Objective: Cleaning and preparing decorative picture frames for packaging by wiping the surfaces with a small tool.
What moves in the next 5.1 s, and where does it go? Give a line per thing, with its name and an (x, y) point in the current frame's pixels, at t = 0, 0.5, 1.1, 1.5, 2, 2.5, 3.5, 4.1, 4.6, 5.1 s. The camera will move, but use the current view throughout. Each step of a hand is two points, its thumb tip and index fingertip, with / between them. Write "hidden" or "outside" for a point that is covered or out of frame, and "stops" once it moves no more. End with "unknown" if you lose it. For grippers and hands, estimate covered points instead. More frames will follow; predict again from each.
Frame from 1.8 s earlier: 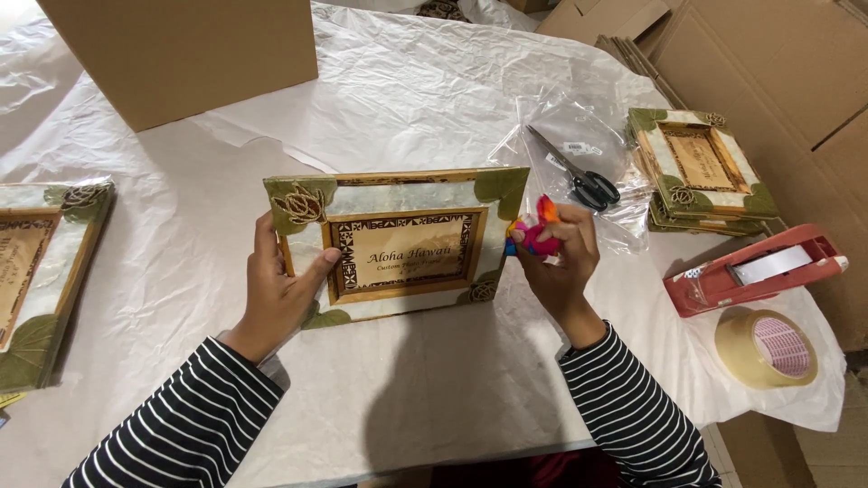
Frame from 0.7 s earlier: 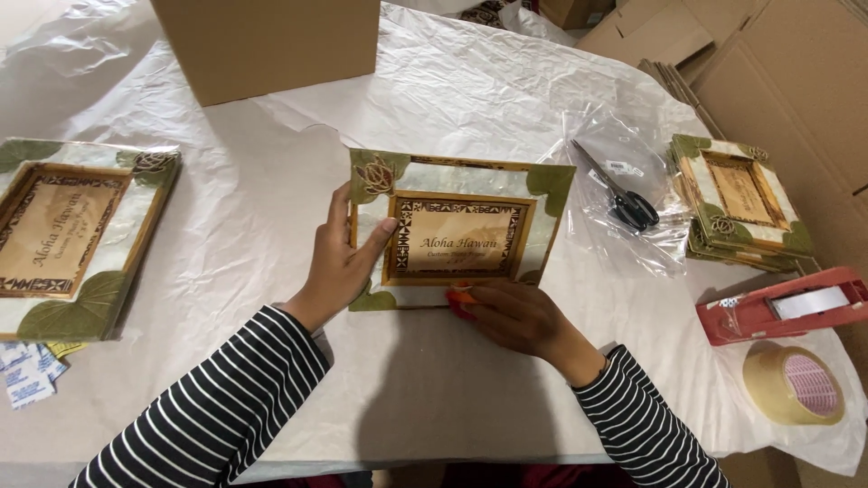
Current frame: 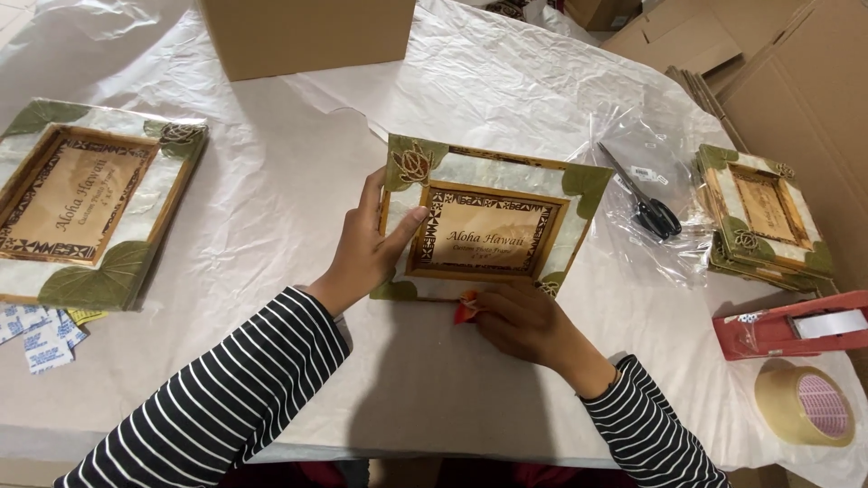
small multicolored wiping cloth: (467, 309) (450, 304) (496, 276) (501, 268) (534, 241) (516, 222) (445, 268) (485, 225) (464, 262) (504, 234)
left hand: (426, 208)/(406, 162) (426, 210)/(405, 161) (421, 212)/(407, 163) (419, 219)/(403, 171) (421, 221)/(406, 176) (423, 222)/(409, 173) (421, 221)/(407, 177) (422, 217)/(407, 176) (418, 216)/(404, 178) (411, 215)/(397, 179)
right hand: (470, 312)/(481, 320) (460, 319)/(468, 317) (500, 288)/(511, 294) (510, 269)/(519, 279) (540, 250)/(544, 251) (527, 228)/(526, 234) (453, 278)/(454, 278) (495, 243)/(495, 238) (475, 276)/(478, 282) (485, 257)/(486, 257)

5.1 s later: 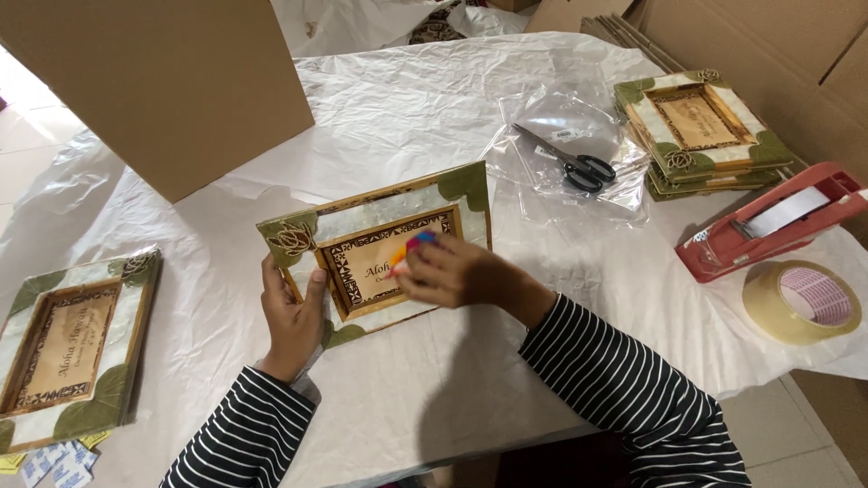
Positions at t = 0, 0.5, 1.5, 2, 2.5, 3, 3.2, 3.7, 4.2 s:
small multicolored wiping cloth: (412, 249) (425, 246) (367, 297) (360, 274) (375, 257) (432, 240) (436, 243) (427, 278) (381, 296)
left hand: (317, 265)/(295, 240) (313, 261)/(297, 242) (318, 267)/(297, 240) (326, 272)/(298, 241) (344, 280)/(306, 249) (359, 284)/(304, 254) stops
right hand: (403, 276)/(403, 276) (421, 261)/(427, 259) (389, 323)/(368, 316) (380, 317)/(368, 289) (386, 302)/(376, 269) (437, 258)/(439, 249) (439, 262)/(447, 254) (433, 285)/(446, 288) (396, 319)/(391, 312)

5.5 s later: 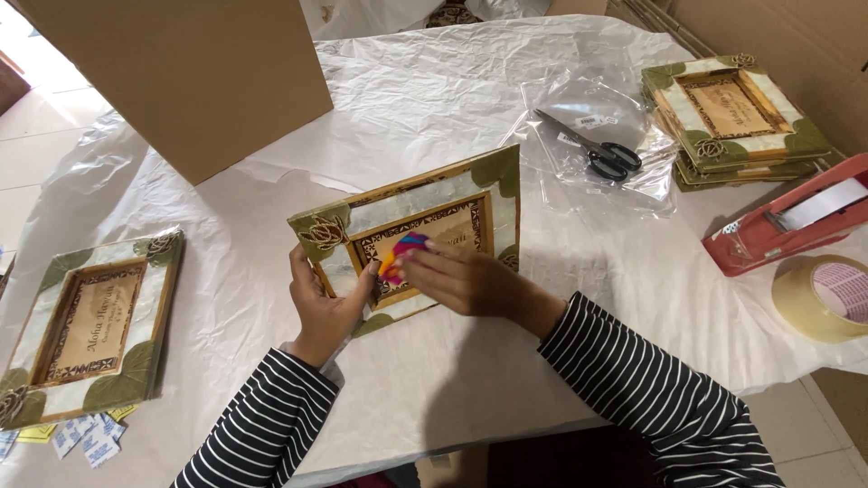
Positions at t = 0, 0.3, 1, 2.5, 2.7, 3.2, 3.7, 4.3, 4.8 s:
green and white decorative picture frame: (414, 241) (416, 241) (415, 242) (412, 240) (415, 241) (425, 240) (439, 248) (439, 252) (421, 242)
small multicolored wiping cloth: (401, 256) (386, 254) (418, 242) (445, 264) (418, 278) (405, 278) (408, 269) (426, 265) (472, 212)
left hand: (375, 264)/(325, 237) (368, 265)/(323, 237) (358, 262)/(324, 239) (353, 262)/(321, 243) (357, 268)/(325, 246) (365, 267)/(339, 245) (375, 285)/(345, 264) (377, 293)/(345, 268) (364, 273)/(335, 247)
right hand: (416, 279)/(407, 278) (397, 278)/(383, 272) (440, 246)/(433, 243) (456, 270)/(460, 273) (421, 291)/(422, 289) (403, 293)/(400, 289) (412, 281)/(402, 278) (426, 275)/(412, 270) (472, 216)/(474, 214)

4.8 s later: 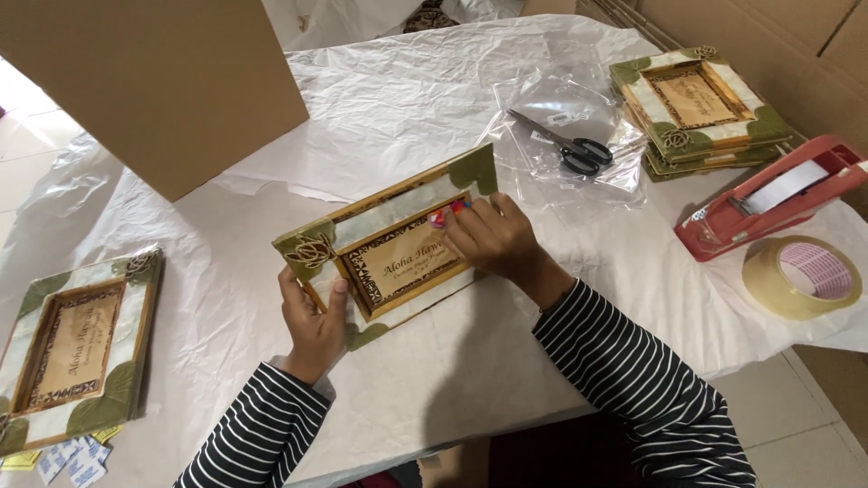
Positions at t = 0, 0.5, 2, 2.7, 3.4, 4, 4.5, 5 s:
green and white decorative picture frame: (399, 247) (392, 245) (402, 244) (406, 250) (409, 249) (404, 248) (401, 250) (410, 261)
small multicolored wiping cloth: (446, 214) (449, 242) (370, 301) (372, 314) (388, 316) (422, 292) (480, 215) (509, 208)
left hand: (344, 280)/(313, 256) (334, 278)/(307, 254) (327, 248)/(317, 225) (325, 257)/(315, 231) (320, 264)/(316, 237) (319, 263)/(314, 239) (321, 261)/(312, 237) (340, 280)/(316, 252)
right hand: (446, 218)/(449, 216) (452, 235)/(465, 241) (389, 318)/(372, 309) (387, 331)/(384, 327) (394, 336)/(403, 326) (426, 299)/(437, 296) (492, 229)/(497, 233) (493, 212)/(509, 175)

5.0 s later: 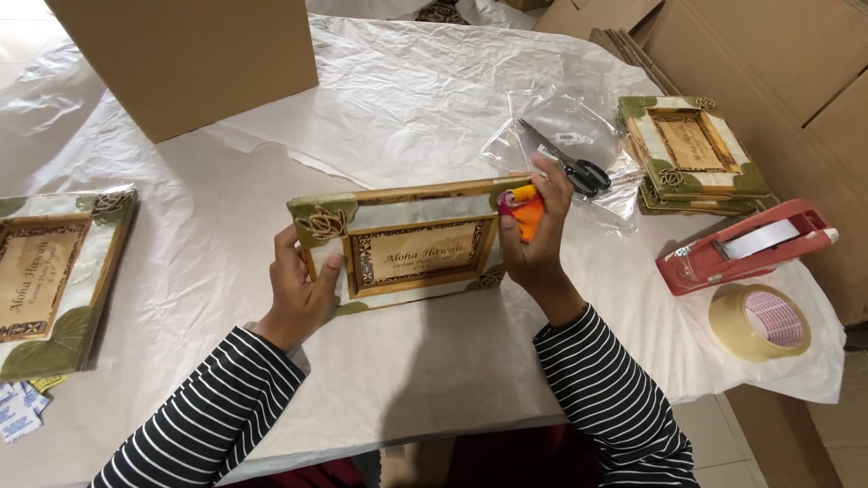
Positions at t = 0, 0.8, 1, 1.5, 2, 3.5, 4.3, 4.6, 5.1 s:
green and white decorative picture frame: (414, 248) (414, 253) (415, 256) (407, 248) (404, 232) (399, 238) (412, 189) (403, 226) (396, 246)
small multicolored wiping cloth: (522, 211) (558, 222) (555, 222) (561, 207) (518, 198) (513, 242) (488, 234) (452, 256) (445, 270)
left hand: (335, 256)/(314, 223) (337, 271)/(309, 246) (333, 273)/(305, 249) (333, 258)/(306, 233) (328, 238)/(311, 216) (318, 227)/(303, 202) (362, 265)/(348, 218) (314, 252)/(339, 216) (362, 250)/(355, 234)
right hand: (506, 213)/(529, 179) (572, 226)/(555, 201) (557, 226)/(545, 207) (578, 206)/(555, 195) (523, 192)/(501, 194) (461, 234)/(481, 251) (478, 243)/(488, 240) (460, 271)/(461, 257) (449, 272)/(461, 271)

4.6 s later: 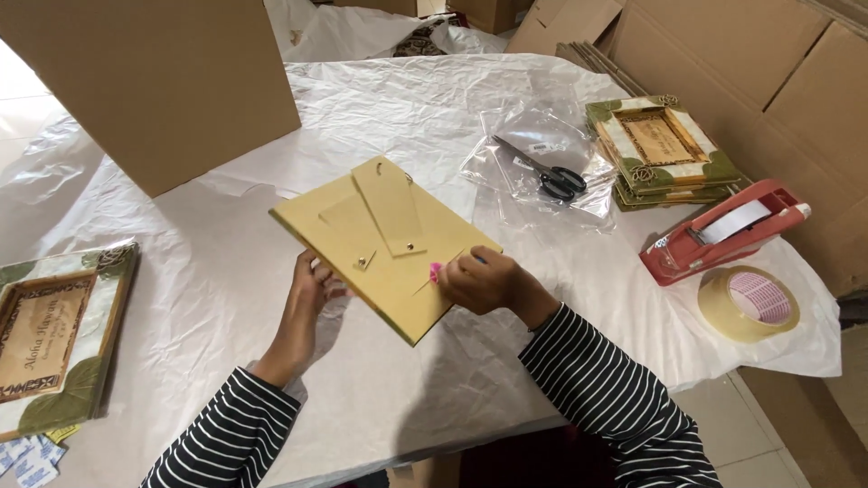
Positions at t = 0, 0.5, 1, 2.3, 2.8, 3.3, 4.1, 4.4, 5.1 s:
green and white decorative picture frame: (387, 249) (384, 269) stops
small multicolored wiping cloth: (437, 272) (431, 287) (408, 300) (470, 269) (425, 284) (427, 256) (373, 200) (375, 202) (346, 208)
left hand: (303, 282)/(327, 247) (352, 276)/(345, 262) (358, 273)/(343, 259) (374, 283)/(345, 267) (372, 285)/(343, 268) (371, 289)/(342, 272) (366, 284)/(343, 271) (370, 286)/(343, 269) (375, 288)/(347, 263)
right hand: (445, 286)/(446, 273) (434, 288)/(446, 286) (413, 307)/(415, 296) (456, 284)/(463, 274) (412, 296)/(414, 292) (433, 268)/(423, 263) (389, 202)/(373, 204) (387, 206)/(372, 207) (351, 219)/(338, 214)

